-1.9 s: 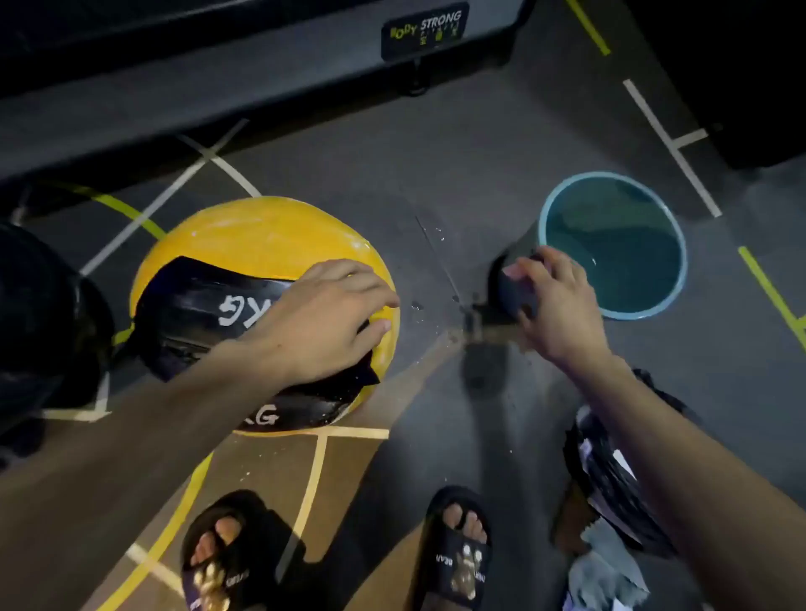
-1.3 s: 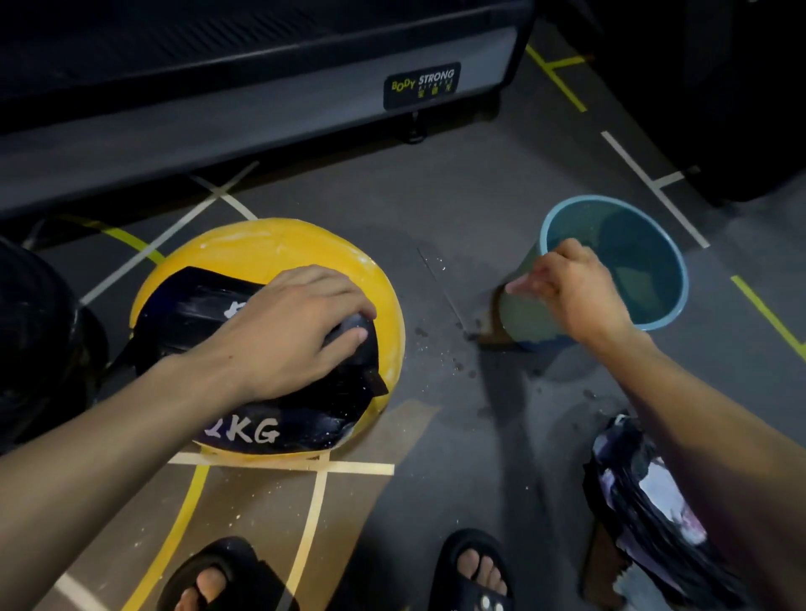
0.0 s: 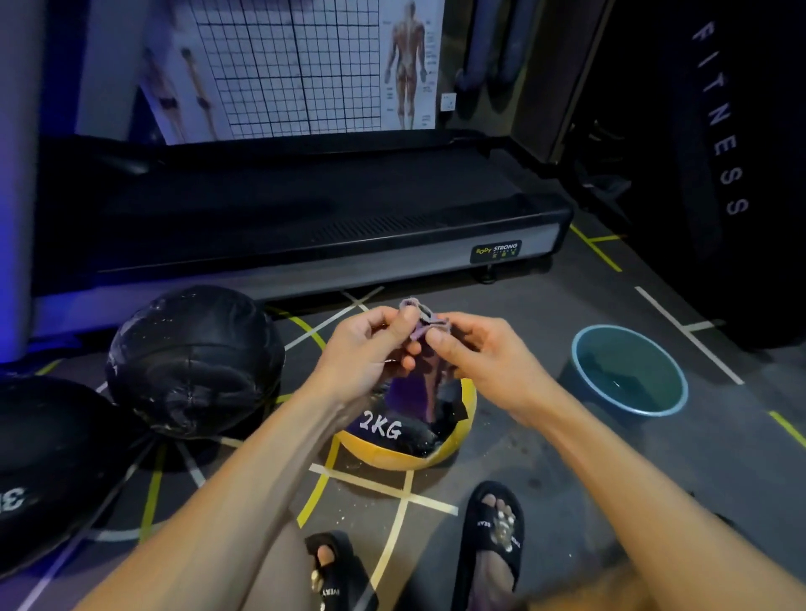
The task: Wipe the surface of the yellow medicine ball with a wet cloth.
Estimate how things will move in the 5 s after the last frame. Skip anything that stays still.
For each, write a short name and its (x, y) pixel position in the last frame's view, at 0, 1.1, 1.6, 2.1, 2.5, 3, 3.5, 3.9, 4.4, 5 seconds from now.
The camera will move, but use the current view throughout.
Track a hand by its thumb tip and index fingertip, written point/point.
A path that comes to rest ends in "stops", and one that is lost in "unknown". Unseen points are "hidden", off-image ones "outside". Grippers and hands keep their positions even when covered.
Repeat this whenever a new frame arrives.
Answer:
yellow and black 2KG medicine ball: (405, 416) (405, 416) (405, 416) (405, 416) (405, 416) (405, 416) (405, 416) (405, 416) (395, 380) (411, 373)
small purple cloth: (421, 359) (387, 352) (407, 372) (423, 372) (449, 362) (423, 385) (407, 345) (396, 323) (438, 375) (452, 332)
left hand: (418, 314)/(424, 331) (389, 317)/(392, 323) (369, 324)/(372, 325) (421, 339)/(442, 330) (436, 382)/(427, 345) (399, 325)/(400, 288) (356, 293)/(342, 260) (350, 308)/(327, 225) (367, 396)/(370, 376) (419, 390)/(415, 359)
right hand: (433, 336)/(418, 335) (396, 315)/(386, 320) (440, 334)/(438, 350) (422, 312)/(416, 329) (475, 291)/(458, 296) (470, 369)/(449, 342) (423, 326)/(402, 319) (427, 312)/(405, 302) (437, 378)/(437, 364) (459, 332)/(459, 330)

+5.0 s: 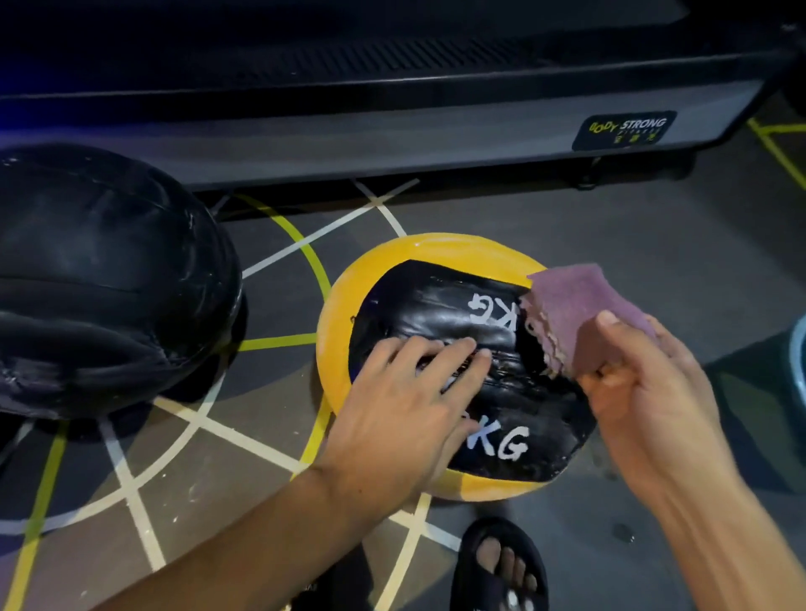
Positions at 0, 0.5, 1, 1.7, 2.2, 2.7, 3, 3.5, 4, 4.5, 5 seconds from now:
small purple cloth: (577, 315) (525, 383) (486, 445) (429, 446) (464, 417) (557, 382) (652, 270) (527, 288) (562, 292) (580, 291) (528, 304)
left hand: (473, 422)/(471, 351) (433, 394)/(453, 356) (468, 454)/(475, 437) (407, 420)/(418, 406) (433, 428)/(438, 422) (463, 436)/(494, 401) (436, 425)/(458, 393) (436, 423)/(461, 395) (443, 431)/(472, 401) (448, 429)/(475, 400) (449, 428)/(480, 395)
right hand: (595, 318)/(597, 314) (551, 376)/(527, 363) (479, 432)/(487, 365) (454, 453)/(444, 405) (489, 428)/(496, 364) (563, 391)/(563, 382) (646, 293)/(660, 310) (533, 295)/(518, 290) (563, 302)/(546, 299) (586, 301)/(574, 320) (558, 323)/(532, 304)

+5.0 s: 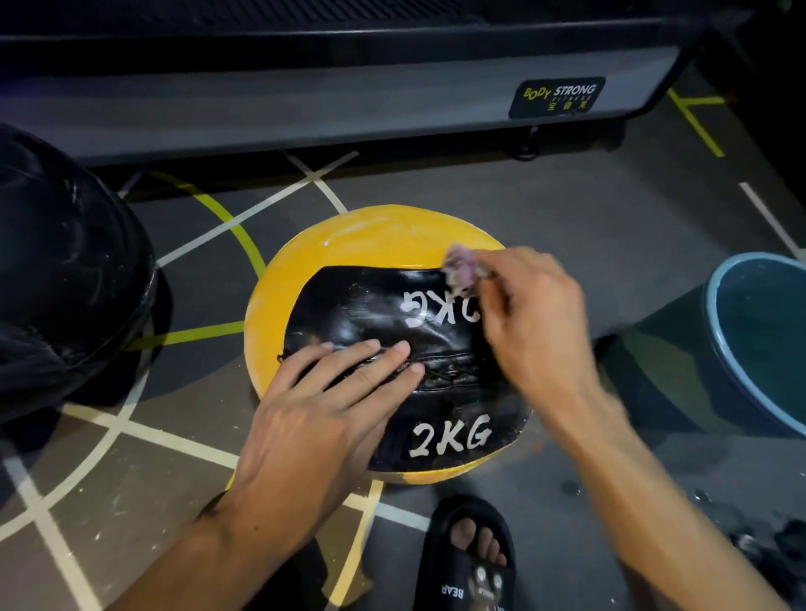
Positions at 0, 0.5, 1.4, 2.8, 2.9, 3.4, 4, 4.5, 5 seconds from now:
yellow and black 2KG medicine ball: (395, 344) (396, 344) (383, 346) (379, 354) (381, 353) (382, 354) (379, 357) (392, 352) (402, 347)
small purple cloth: (461, 267) (393, 274) (341, 266) (318, 279) (277, 319) (269, 354) (365, 321) (465, 314) (513, 303)
left hand: (384, 405)/(414, 366) (374, 408)/(404, 369) (341, 401)/(363, 360) (264, 412)/(276, 389) (269, 412)/(279, 387) (268, 414)/(277, 386) (266, 417)/(278, 392) (294, 386)/(300, 356) (308, 372)/(317, 339)
right hand: (492, 285)/(465, 267) (417, 281)/(401, 268) (372, 272)/(336, 269) (335, 269)/(318, 273) (307, 314)/(282, 322) (311, 350)/(280, 358) (405, 341)/(367, 311) (479, 334)/(465, 310) (526, 326)/(510, 302)

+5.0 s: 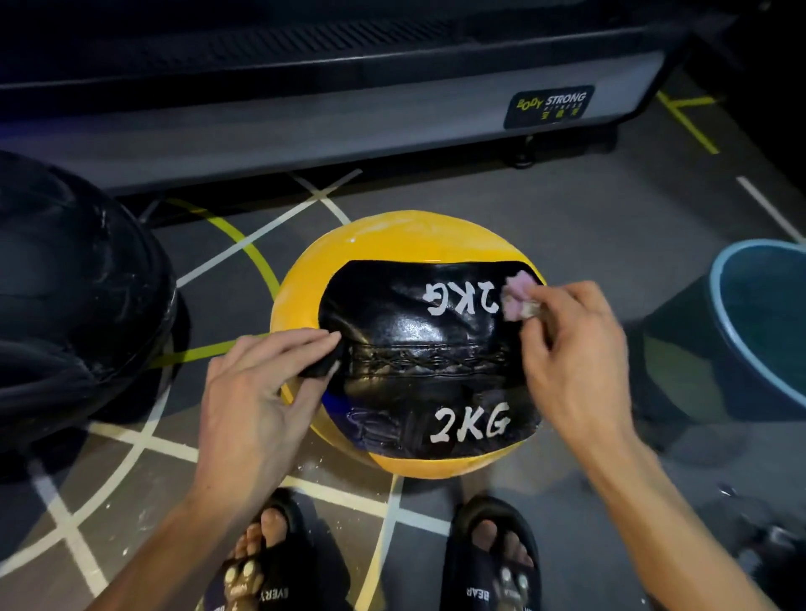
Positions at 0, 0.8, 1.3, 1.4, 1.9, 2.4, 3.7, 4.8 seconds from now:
yellow and black 2KG medicine ball: (416, 344) (423, 346) (419, 347) (419, 346) (411, 347) (415, 341) (427, 323) (431, 319)
small purple cloth: (520, 296) (359, 339) (347, 287) (364, 280) (464, 273) (502, 280) (536, 313) (521, 307)
left hand: (327, 370)/(334, 338) (330, 394)/(340, 353) (333, 397)/(344, 357) (328, 398)/(336, 355) (406, 368)/(416, 326) (408, 355)/(423, 321) (423, 311)/(432, 277) (450, 295)/(449, 266)
right hand: (534, 317)/(517, 295) (372, 331)/(355, 326) (361, 285)/(340, 290) (385, 287)/(358, 281) (501, 292)/(468, 263) (536, 282)/(504, 272) (548, 348)/(544, 305) (542, 339)/(539, 298)

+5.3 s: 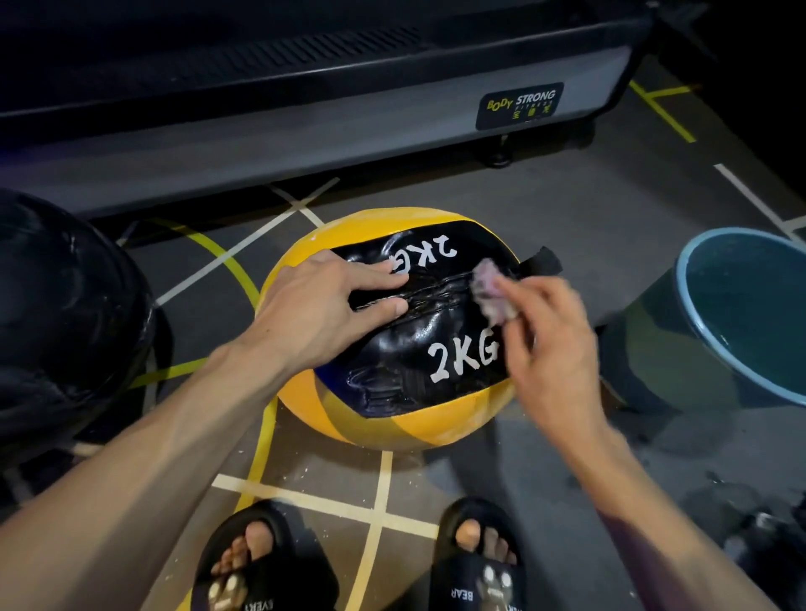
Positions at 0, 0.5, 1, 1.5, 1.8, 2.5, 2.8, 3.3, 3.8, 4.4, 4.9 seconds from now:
yellow and black 2KG medicine ball: (390, 328) (393, 333) (389, 338) (389, 338) (389, 337) (388, 340) (395, 341) (406, 339) (410, 332) (409, 336) (404, 341)
small purple cloth: (491, 292) (522, 271) (518, 271) (503, 269) (430, 284) (411, 312) (495, 284) (458, 307) (446, 316) (343, 341) (366, 319)
left hand: (409, 300)/(412, 271) (392, 321)/(403, 287) (382, 337)/(390, 302) (381, 347)/(395, 306) (382, 345)/(395, 305) (383, 350)/(393, 310) (371, 365)/(376, 289) (377, 351)/(358, 276) (373, 328)/(366, 269) (341, 304)/(362, 287) (324, 300)/(348, 297)
right hand: (517, 316)/(503, 281) (543, 297)/(528, 265) (538, 287)/(522, 263) (517, 278)/(503, 260) (477, 295)/(432, 273) (455, 323)/(409, 303) (524, 308)/(498, 281) (494, 325)/(471, 294) (474, 338)/(457, 305) (362, 367)/(348, 336) (396, 334)/(375, 311)

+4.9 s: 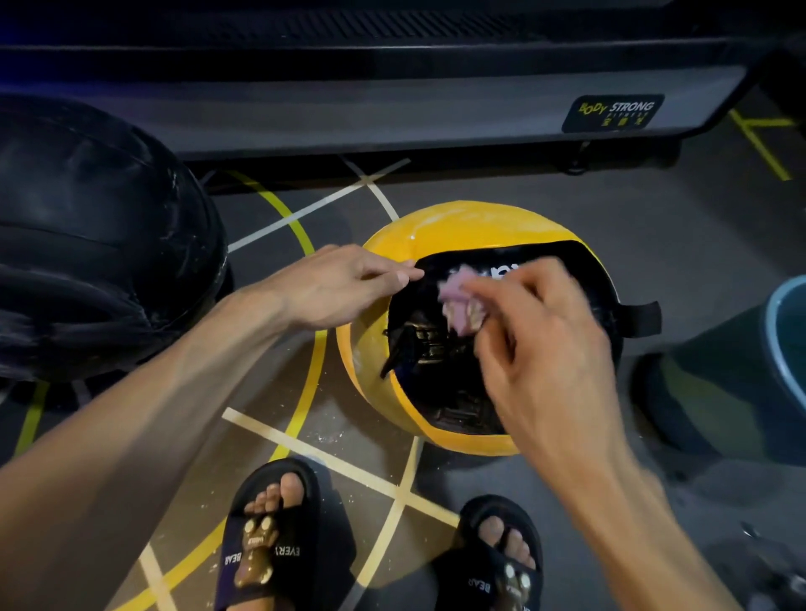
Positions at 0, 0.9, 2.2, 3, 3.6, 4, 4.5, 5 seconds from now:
yellow and black 2KG medicine ball: (479, 328) (500, 317) (485, 301) (487, 304) (480, 302) (478, 300) (483, 301) (485, 302)
small purple cloth: (462, 299) (569, 330) (491, 336) (512, 348) (599, 336) (583, 385) (599, 391) (580, 405)
left hand: (411, 273)/(429, 276) (484, 298)/(501, 256) (421, 285)/(439, 239) (472, 317)/(514, 267) (466, 315)/(509, 263) (470, 308)/(511, 258) (498, 308)/(537, 257) (527, 308)/(555, 256)
right hand: (493, 318)/(470, 292) (583, 361)/(582, 319) (502, 356)/(486, 329) (534, 373)/(506, 344) (621, 355)/(614, 325) (583, 403)/(586, 375) (590, 404)/(601, 386) (576, 414)/(582, 400)

